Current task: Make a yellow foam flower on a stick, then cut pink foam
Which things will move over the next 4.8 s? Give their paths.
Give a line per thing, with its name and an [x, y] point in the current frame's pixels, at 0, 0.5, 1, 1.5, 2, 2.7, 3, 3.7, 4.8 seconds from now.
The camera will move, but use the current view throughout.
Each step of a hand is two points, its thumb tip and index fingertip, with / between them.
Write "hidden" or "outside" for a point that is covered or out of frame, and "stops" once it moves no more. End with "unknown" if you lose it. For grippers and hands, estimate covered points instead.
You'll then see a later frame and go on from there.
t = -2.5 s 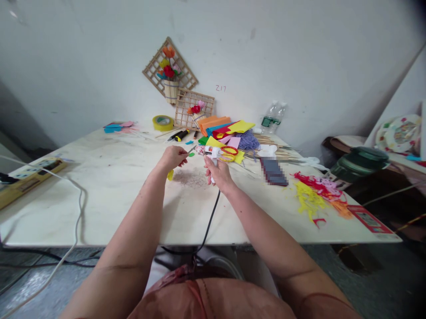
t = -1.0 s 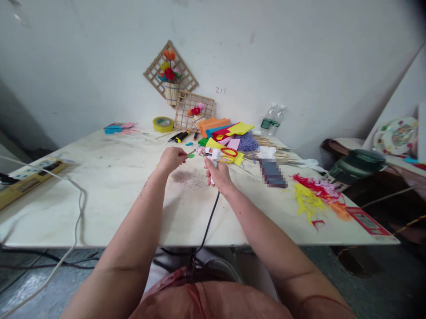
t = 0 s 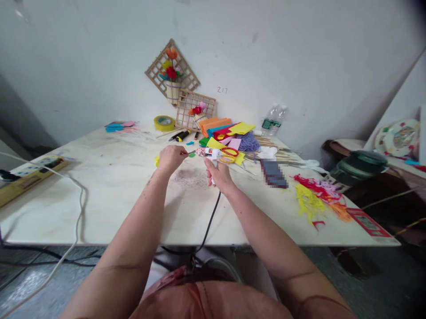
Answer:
yellow foam flower on a stick: [186, 153] [187, 153] [186, 154] [186, 155] [182, 164] [183, 165] [180, 164] [177, 164] [149, 145]
white hot glue gun: [212, 155] [212, 155] [212, 155] [212, 155] [213, 155] [214, 154] [213, 155] [210, 159] [181, 167]
left hand: [188, 155]/[186, 154] [188, 155]/[187, 154] [187, 155]/[187, 155] [189, 155]/[187, 159] [195, 155]/[191, 159] [190, 153]/[193, 154] [186, 150]/[189, 149] [183, 148]/[184, 147] [149, 118]/[150, 120]
right hand: [205, 159]/[206, 170] [206, 158]/[206, 170] [206, 158]/[206, 169] [206, 158]/[206, 168] [207, 157]/[205, 166] [207, 157]/[205, 165] [207, 158]/[206, 167] [205, 165]/[209, 169] [186, 177]/[186, 159]

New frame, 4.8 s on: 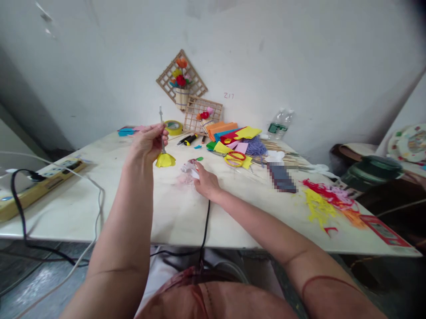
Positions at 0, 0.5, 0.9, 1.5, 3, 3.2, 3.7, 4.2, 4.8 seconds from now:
yellow foam flower on a stick: [163, 149] [178, 152] [176, 153] [200, 174] [201, 179] stops
white hot glue gun: [191, 170] [162, 166] [141, 164] stops
left hand: [164, 124]/[165, 125] [184, 128]/[183, 131] [183, 130]/[181, 134] [206, 162]/[208, 161] [210, 166]/[209, 165] stops

